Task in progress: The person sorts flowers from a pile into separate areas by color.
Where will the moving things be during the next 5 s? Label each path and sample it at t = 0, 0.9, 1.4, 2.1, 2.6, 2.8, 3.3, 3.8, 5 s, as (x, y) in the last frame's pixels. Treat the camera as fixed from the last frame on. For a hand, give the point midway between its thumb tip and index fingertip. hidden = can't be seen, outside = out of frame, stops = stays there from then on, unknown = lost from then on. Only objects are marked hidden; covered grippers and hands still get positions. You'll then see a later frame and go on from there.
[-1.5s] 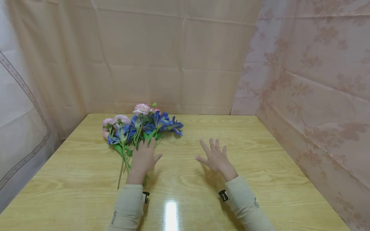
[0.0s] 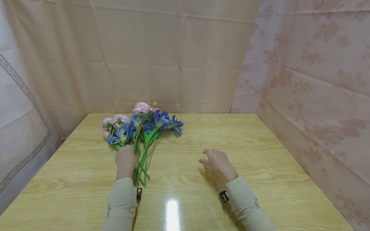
pink rose stem with two blooms and a bud: (142, 117) (143, 102) (172, 98) (181, 100) (182, 100) (199, 100) (228, 117) (241, 126) (243, 130)
left hand: (133, 153) (141, 143) (172, 148) (184, 151) (183, 150) (181, 150) (180, 152) (180, 154) (181, 156)
right hand: (202, 157) (199, 148) (183, 156) (182, 164) (197, 157) (212, 153) (244, 157) (257, 160) (259, 164)

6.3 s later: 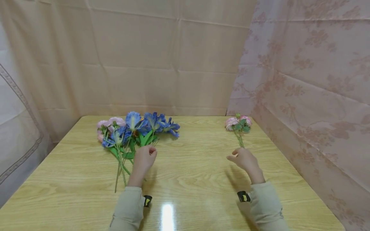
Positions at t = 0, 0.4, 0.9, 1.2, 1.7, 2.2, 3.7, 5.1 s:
blue iris stem: (154, 124) (154, 124) (154, 124) (154, 124) (154, 125) (163, 120) (185, 116) (208, 121)
left hand: (157, 152) (147, 157) (148, 158) (148, 158) (148, 159) (149, 158) (190, 163) (189, 166)
right hand: (230, 156) (227, 158) (224, 159) (223, 160) (223, 160) (222, 161) (189, 167) (214, 158)

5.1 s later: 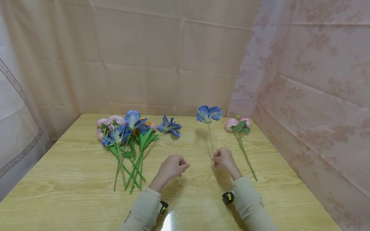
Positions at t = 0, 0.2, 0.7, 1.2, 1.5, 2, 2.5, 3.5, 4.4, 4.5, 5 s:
blue iris stem: (209, 121) (213, 125) (216, 127) (215, 133) stops
pink tulip with green leaves: (144, 142) (144, 142) (144, 142) (144, 142) (144, 142) (144, 142) (144, 142) (144, 142) (146, 139) (148, 137) (154, 127)
left hand: (188, 167) (188, 168) (189, 170) (188, 171) (188, 171) (182, 166) (150, 154) (139, 158) (141, 157) (141, 156) (150, 147)
right hand: (213, 159) (217, 161) (225, 162) (223, 165) (223, 164) (215, 163) (212, 161) (209, 164) (208, 167) stops

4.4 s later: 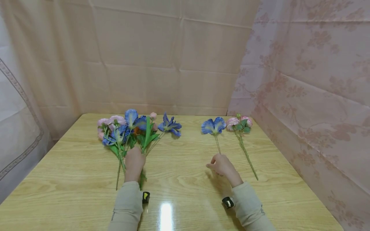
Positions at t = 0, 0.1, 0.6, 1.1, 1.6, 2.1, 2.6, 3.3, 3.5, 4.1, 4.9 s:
pink tulip with green leaves: (147, 139) (149, 136) (154, 127) (161, 128) (172, 131) (180, 134) (182, 136) (183, 136) (187, 136) (192, 139) (190, 145)
left hand: (141, 156) (141, 155) (151, 146) (161, 148) (173, 152) (182, 155) (185, 156) (185, 157) (185, 157) (185, 159) (185, 160)
right hand: (209, 166) (209, 166) (208, 167) (204, 168) (193, 168) (183, 173) (184, 173) (187, 173) (192, 170) (198, 168) (198, 169)

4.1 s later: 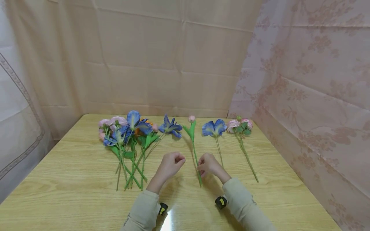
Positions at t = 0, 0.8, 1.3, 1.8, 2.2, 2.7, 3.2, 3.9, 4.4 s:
left hand: (185, 160) (186, 161) (186, 163) (186, 163) (185, 161) (173, 149) (159, 150) (156, 151) (155, 152)

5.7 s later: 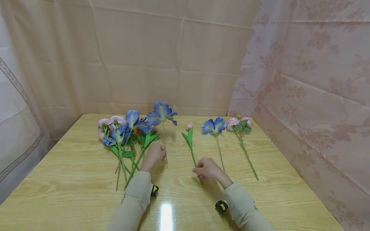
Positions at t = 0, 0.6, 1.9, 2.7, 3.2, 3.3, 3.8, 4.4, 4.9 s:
blue iris stem: (163, 120) (171, 121) (186, 125) (212, 120) (212, 124) (213, 126) (212, 131) stops
left hand: (164, 154) (180, 159) (191, 166) (192, 168) (192, 170) (192, 170) (192, 171) (191, 172) (180, 156)
right hand: (195, 171) (191, 164) (191, 169) (216, 159) (220, 159) (222, 161) (222, 165) (221, 166) (212, 165)

